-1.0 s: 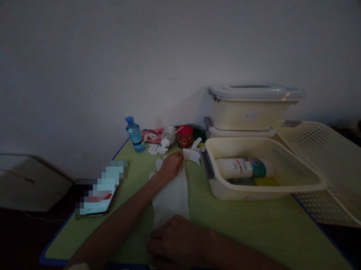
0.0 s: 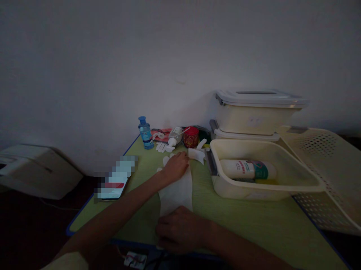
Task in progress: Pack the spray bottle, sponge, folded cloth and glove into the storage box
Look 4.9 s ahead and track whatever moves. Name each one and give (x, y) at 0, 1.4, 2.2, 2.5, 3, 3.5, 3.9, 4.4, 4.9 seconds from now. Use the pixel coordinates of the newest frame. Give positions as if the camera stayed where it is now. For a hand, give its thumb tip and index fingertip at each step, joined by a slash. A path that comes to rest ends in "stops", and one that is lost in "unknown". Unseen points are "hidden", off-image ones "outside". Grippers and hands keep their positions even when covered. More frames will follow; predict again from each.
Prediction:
left hand: (187, 164)/(188, 163) (159, 171)/(161, 165) stops
right hand: (160, 245)/(163, 236) (160, 243)/(164, 237) (160, 243)/(164, 236) (165, 216)/(166, 217) (164, 184)/(164, 167) (161, 177)/(163, 161) (162, 175)/(161, 164) (164, 187)/(164, 171) (161, 199)/(163, 172)

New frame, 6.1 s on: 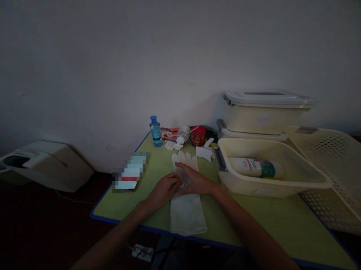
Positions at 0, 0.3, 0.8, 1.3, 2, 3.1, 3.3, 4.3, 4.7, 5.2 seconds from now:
white rubber glove: (186, 193) (186, 190) (186, 191) (186, 190) (185, 189) (184, 192) (184, 183) (187, 179) stops
left hand: (180, 183)/(182, 189) (179, 192)/(183, 189) (178, 191)/(184, 186) (178, 191)/(184, 185) (167, 198)/(182, 187) (174, 202)/(175, 205) (175, 191)/(171, 197) (177, 183)/(179, 176) (175, 184)/(173, 166) (173, 187)/(168, 164)
right hand: (178, 194)/(174, 165) (177, 204)/(177, 195) (198, 234)/(194, 227) (194, 228)/(186, 232) (193, 221)/(185, 215) (198, 218)/(185, 207) (198, 186)/(187, 179) (197, 164)/(185, 159) (197, 163)/(182, 156) (190, 161)/(181, 155)

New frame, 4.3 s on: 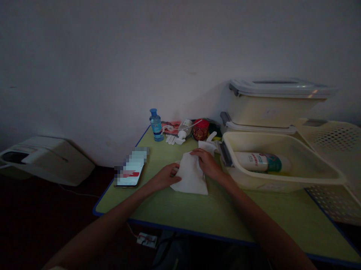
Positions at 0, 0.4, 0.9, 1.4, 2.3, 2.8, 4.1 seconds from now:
left hand: (181, 179)/(182, 171) (179, 179)/(176, 161) (177, 182)/(171, 159) (175, 183)/(178, 166) (179, 173)/(181, 159) (193, 174)/(192, 165) (197, 180)/(194, 164)
right hand: (201, 159)/(189, 154) (201, 158)/(185, 151) (193, 156)/(184, 150) (192, 154)/(187, 154) (196, 157)/(188, 154) (197, 158)/(189, 152) (176, 154)/(174, 148)

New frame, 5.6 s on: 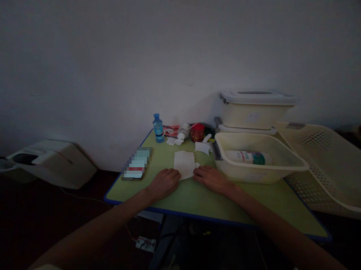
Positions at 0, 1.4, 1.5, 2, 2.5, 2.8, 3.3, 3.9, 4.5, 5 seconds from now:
white rubber glove: (185, 164) (193, 200) (191, 195) (189, 176) (190, 175) (191, 175) (188, 173) stops
left hand: (175, 181)/(178, 180) (178, 171)/(174, 174) (180, 172)/(175, 175) (178, 159)/(177, 161) (183, 166)/(186, 158) (188, 178)/(191, 162) (182, 185)/(182, 178) (184, 184)/(183, 180) (184, 184)/(183, 181) (183, 174)/(183, 177)
right hand: (197, 178)/(195, 179) (209, 174)/(201, 174) (205, 174)/(198, 173) (199, 161)/(193, 159) (197, 161)/(191, 159) (199, 165)/(192, 162) (195, 186)/(194, 182) (193, 187)/(194, 184) (191, 186)/(192, 183) (196, 176)/(196, 178)

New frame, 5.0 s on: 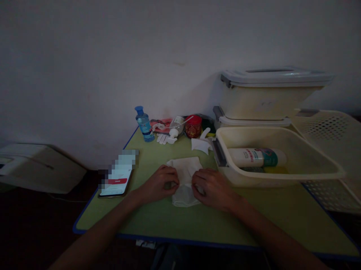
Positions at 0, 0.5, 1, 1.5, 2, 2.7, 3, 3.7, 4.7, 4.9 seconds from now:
left hand: (177, 184)/(177, 188) (174, 182)/(175, 185) (180, 184)/(181, 184) (187, 203)/(197, 186) (186, 204)/(197, 186) (186, 202)/(196, 185) (184, 191)/(190, 179) (180, 175)/(185, 166) (187, 165)/(182, 159) (187, 164)/(180, 159)
right hand: (194, 186)/(194, 187) (187, 191)/(188, 192) (199, 178)/(194, 180) (204, 181)/(201, 179) (206, 176)/(200, 173) (198, 176)/(188, 161) (200, 174)/(191, 162) (191, 179)/(185, 179) (185, 182)/(173, 183) (182, 186)/(171, 187)

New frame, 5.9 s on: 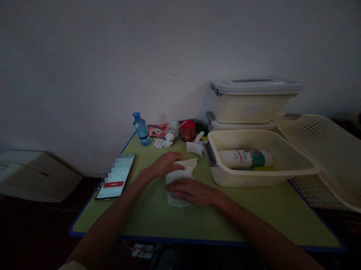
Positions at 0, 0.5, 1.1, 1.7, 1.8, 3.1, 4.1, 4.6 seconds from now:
white rubber glove: (180, 179) (182, 182) (180, 180) (182, 185) (183, 185) (176, 185) stops
left hand: (185, 167)/(180, 166) (187, 173)/(181, 171) (181, 169)/(177, 169) (179, 181)/(177, 184) (180, 182)/(178, 185) (169, 196)/(168, 198) (177, 192)/(175, 174) (178, 194)/(176, 173)
right hand: (174, 193)/(165, 193) (174, 199)/(166, 196) (173, 212)/(167, 195) (189, 189)/(188, 186) (190, 191)/(189, 187) (184, 185)/(181, 185) (176, 192)/(174, 174) (177, 192)/(174, 174)

